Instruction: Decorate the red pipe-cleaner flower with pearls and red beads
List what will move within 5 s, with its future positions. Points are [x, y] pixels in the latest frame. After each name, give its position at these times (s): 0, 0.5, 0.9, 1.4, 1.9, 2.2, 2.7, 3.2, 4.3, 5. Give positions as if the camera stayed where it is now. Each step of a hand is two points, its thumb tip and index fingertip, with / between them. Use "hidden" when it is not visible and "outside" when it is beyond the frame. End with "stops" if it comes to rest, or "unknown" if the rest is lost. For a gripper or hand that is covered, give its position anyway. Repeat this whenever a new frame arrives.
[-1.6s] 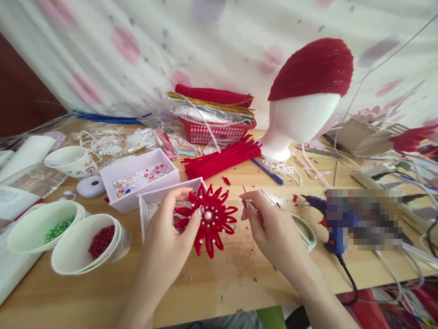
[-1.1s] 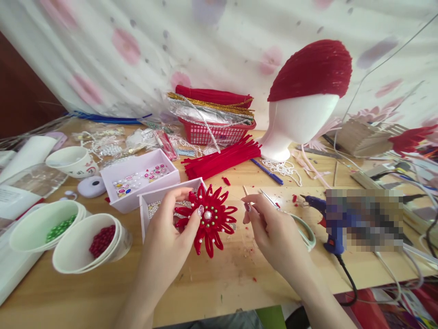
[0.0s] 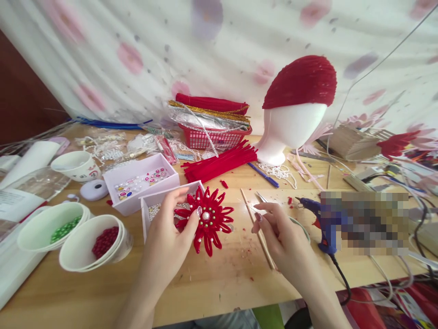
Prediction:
red pipe-cleaner flower with pearls: [206, 218] [204, 209] [210, 214] [210, 216] [207, 211] [207, 212] [207, 215] [228, 229] [237, 264] [248, 266]
thin beading wire with red beads: [256, 210] [275, 225] [275, 227] [272, 226] [293, 226] [299, 224] hidden hidden hidden [281, 298]
left hand: [194, 208]/[188, 189] [194, 203]/[188, 184] [197, 201]/[199, 191] [200, 205]/[195, 193] [194, 198]/[194, 197] [197, 199]/[197, 198] [202, 206]/[193, 196] [215, 220]/[201, 200] [231, 264]/[216, 229] [272, 316]/[273, 276]
right hand: [259, 216]/[254, 212] [279, 225]/[279, 229] [282, 228]/[281, 233] [276, 228]/[271, 230] [295, 232]/[280, 231] [306, 243]/[284, 219] [313, 240]/[285, 226] [314, 234]/[295, 236] [300, 234]/[299, 263] [284, 294]/[303, 325]

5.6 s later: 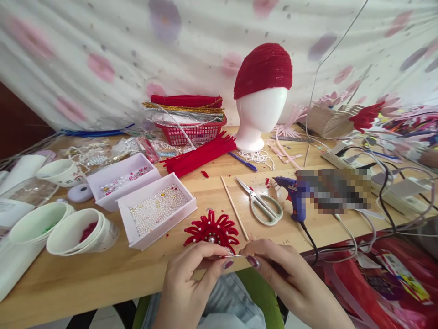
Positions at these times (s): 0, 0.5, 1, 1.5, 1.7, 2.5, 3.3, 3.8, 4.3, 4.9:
red pipe-cleaner flower with pearls: [211, 234] [211, 234] [211, 234] [211, 234] [211, 237] [215, 236] [214, 238] [221, 246] [220, 244] [225, 237]
thin beading wire with red beads: [237, 256] [233, 253] [233, 250] [250, 223] [248, 220] [244, 218] [245, 214] [247, 202] [243, 216] [243, 218]
left hand: [223, 255]/[230, 257] [220, 252]/[227, 250] [220, 252]/[228, 247] [196, 243]/[182, 227] [200, 240]/[182, 223] [208, 236]/[200, 213] [208, 230]/[206, 221] [213, 237]/[213, 228] [215, 244]/[217, 229] [217, 244]/[219, 226]
right hand: [251, 258]/[239, 264] [257, 257]/[237, 254] [259, 254]/[240, 251] [261, 233]/[246, 227] [259, 230]/[245, 223] [255, 226]/[242, 221] [255, 223]/[243, 215] [252, 210]/[244, 203] [248, 214]/[237, 212] [247, 216]/[238, 218]

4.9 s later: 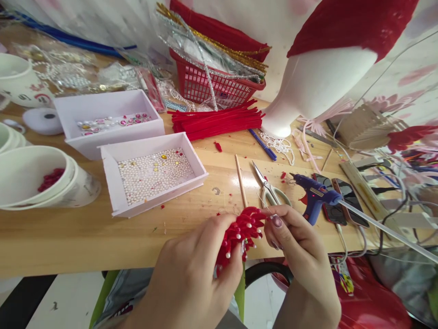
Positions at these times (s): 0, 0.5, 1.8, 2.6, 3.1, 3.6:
red pipe-cleaner flower with pearls: [241, 234] [242, 235] [224, 235] [190, 165] stops
thin beading wire with red beads: [267, 217] [266, 218] [273, 199] [264, 202] [263, 201] [264, 206]
left hand: [231, 241]/[240, 221] [233, 242]/[243, 223] [210, 213]/[207, 189] [180, 151]/[173, 141] [173, 149]/[170, 139] unknown
right hand: [274, 216]/[259, 213] [273, 218]/[261, 219] [277, 203]/[263, 200] [267, 206]/[250, 209] [267, 205]/[252, 206] [268, 215]/[254, 197]

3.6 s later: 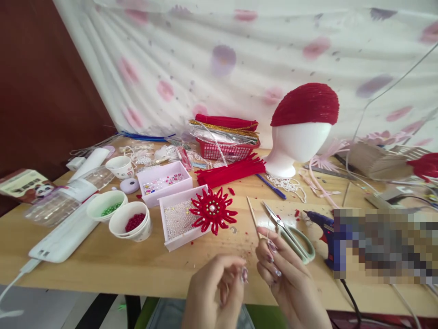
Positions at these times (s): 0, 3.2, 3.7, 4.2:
thin beading wire with red beads: [267, 238] [226, 265] [228, 268] [220, 264]

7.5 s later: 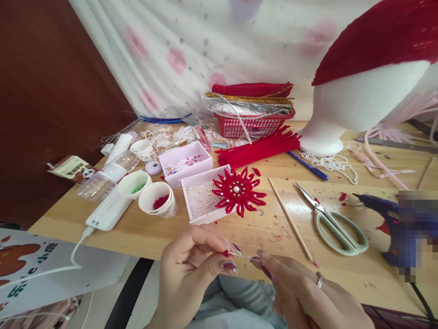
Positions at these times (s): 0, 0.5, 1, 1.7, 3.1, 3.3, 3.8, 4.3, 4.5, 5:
thin beading wire with red beads: [242, 256] [237, 256] [241, 256] [259, 262] [262, 250] [272, 256] [275, 252] [268, 251] [269, 255] [264, 251]
left hand: [233, 253]/[223, 253] [225, 247]/[220, 250] [221, 249]/[229, 251] [259, 260]/[258, 259] [262, 246]/[262, 258] [261, 243]/[257, 253] [255, 236]/[255, 246] [257, 241]/[258, 252] [259, 244]/[258, 254] [250, 238]/[252, 251]

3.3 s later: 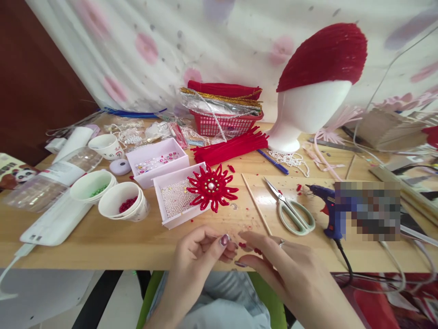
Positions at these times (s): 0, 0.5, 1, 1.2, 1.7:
left hand: [232, 234]/[229, 244] [227, 229]/[228, 238] [229, 233]/[231, 243] [230, 235]/[231, 245] [222, 231]/[225, 243]
right hand: [247, 254]/[241, 241] [271, 255]/[260, 238] [282, 252]/[254, 245] [280, 252]/[255, 245] [276, 250]/[247, 246]

